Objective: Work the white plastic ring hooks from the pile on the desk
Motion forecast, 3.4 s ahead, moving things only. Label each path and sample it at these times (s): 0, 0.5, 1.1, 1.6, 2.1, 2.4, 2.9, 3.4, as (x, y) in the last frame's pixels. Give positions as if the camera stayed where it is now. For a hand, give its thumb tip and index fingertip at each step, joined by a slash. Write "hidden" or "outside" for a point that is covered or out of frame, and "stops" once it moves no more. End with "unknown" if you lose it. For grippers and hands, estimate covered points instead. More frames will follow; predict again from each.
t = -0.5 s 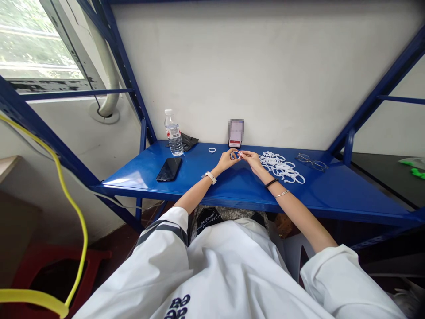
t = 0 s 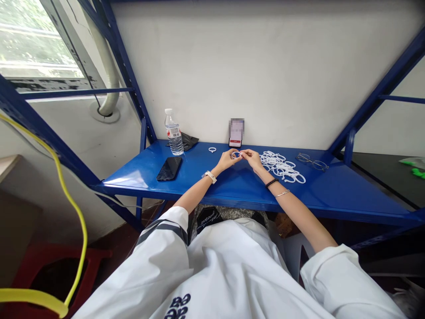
left hand: (244, 158)/(239, 154) (243, 157)/(239, 153) (243, 157)/(239, 154) (242, 156)/(238, 152) (243, 155)/(238, 152) (243, 157)/(239, 152) (243, 154)/(239, 154) (241, 149)/(236, 158)

